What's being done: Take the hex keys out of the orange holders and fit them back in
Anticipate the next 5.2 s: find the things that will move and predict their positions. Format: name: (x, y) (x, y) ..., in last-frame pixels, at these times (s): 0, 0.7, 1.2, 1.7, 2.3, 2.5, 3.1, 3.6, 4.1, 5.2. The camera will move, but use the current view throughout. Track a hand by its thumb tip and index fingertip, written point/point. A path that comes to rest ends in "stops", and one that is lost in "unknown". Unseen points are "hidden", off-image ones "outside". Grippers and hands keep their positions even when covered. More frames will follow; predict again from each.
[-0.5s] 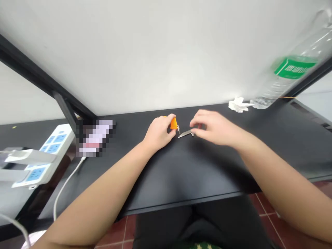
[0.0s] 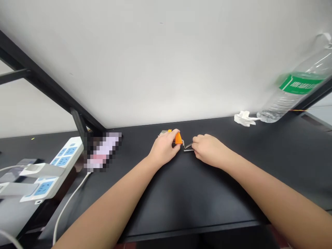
orange hex key holder: (178, 139) (180, 139) (184, 141) (181, 139) (180, 139) (181, 139) (183, 140) (188, 146) (180, 143) (181, 142)
silver hex key: hidden hidden hidden hidden (192, 149) (194, 152) (193, 141) (192, 145) hidden hidden
left hand: (177, 143)/(180, 133) (179, 143)/(182, 134) (183, 145)/(185, 137) (181, 143)/(182, 132) (179, 144)/(182, 133) (179, 144)/(183, 133) (181, 145)/(185, 135) (186, 148)/(191, 141) (180, 148)/(185, 135) (181, 148)/(184, 135)
right hand: (197, 149)/(199, 153) (199, 143)/(196, 145) (186, 141)/(189, 145) (187, 148)/(183, 142) (198, 150)/(198, 152) (202, 153)/(202, 154) (199, 145)/(196, 145) (186, 141)/(193, 142) (198, 144)/(195, 146) (203, 152)/(204, 152)

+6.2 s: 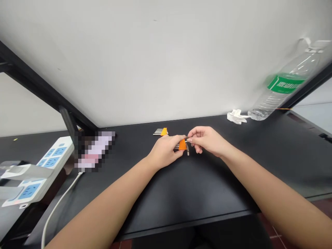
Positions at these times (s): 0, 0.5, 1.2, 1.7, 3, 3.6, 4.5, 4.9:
left hand: (181, 148)/(185, 138) (178, 145)/(181, 134) (178, 144)/(181, 133) (179, 144)/(182, 133) (183, 148)/(188, 141) (179, 146)/(184, 134) (181, 147)/(182, 137) (181, 148)/(182, 136)
right hand: (188, 140)/(190, 139) (192, 139)/(190, 140) (201, 144)/(202, 147) (196, 142)/(194, 144) (185, 137)/(190, 138) (198, 145)/(199, 144) (195, 144)/(193, 143) (195, 142)/(194, 142)

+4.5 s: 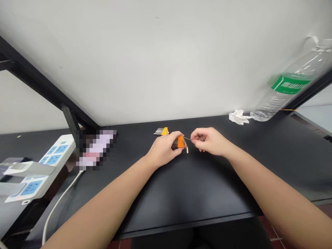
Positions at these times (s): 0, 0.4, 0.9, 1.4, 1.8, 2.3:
orange hex key holder: (181, 142) (181, 142) (182, 142) (185, 146) (185, 148) (182, 143)
right hand: (196, 144)/(194, 144) (195, 143)/(195, 142) (196, 143)/(196, 142) (190, 139)/(192, 140) (187, 142)/(188, 142) (189, 149)/(185, 143)

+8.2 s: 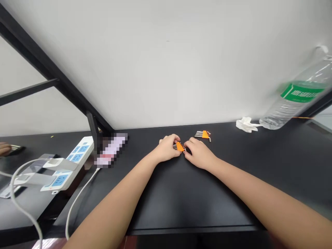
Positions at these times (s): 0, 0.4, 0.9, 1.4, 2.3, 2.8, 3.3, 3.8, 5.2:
orange hex key holder: (179, 147) (180, 145) (182, 142) (183, 142) (183, 142) (178, 141) (183, 144) (179, 142) (186, 143)
large silver hex key: (183, 151) (190, 146) (187, 150) (187, 150) (187, 150) hidden hidden hidden hidden
left hand: (180, 153)/(180, 142) (180, 148)/(183, 141) (184, 144)/(184, 136) (184, 144)/(186, 137) (186, 145)/(186, 137) (179, 144)/(181, 135) (187, 147)/(185, 140) (180, 146)/(181, 139) (189, 148)/(188, 142)
right hand: (186, 151)/(185, 150) (196, 147)/(195, 146) (189, 149)/(186, 145) (194, 148)/(191, 143) (189, 147)/(190, 143) (195, 152)/(193, 151) (185, 147)/(184, 143) (195, 145)/(198, 148) (188, 148)/(188, 145)

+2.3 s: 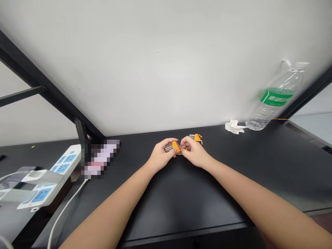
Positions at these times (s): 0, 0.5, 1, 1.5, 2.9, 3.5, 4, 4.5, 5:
small silver hex key: hidden hidden hidden hidden hidden (188, 144) (186, 146) (191, 145) (186, 152)
left hand: (179, 150)/(178, 141) (172, 149)/(174, 140) (179, 151)/(178, 145) (173, 151)/(174, 144) (182, 152)/(181, 146) (174, 149)/(173, 142) stops
right hand: (182, 151)/(182, 148) (188, 156)/(187, 155) (178, 152)/(177, 147) (187, 149)/(190, 151) (180, 152)/(181, 150) (194, 150)/(194, 149) (193, 147)/(191, 151) (198, 150)/(196, 150) (192, 150)/(189, 155)

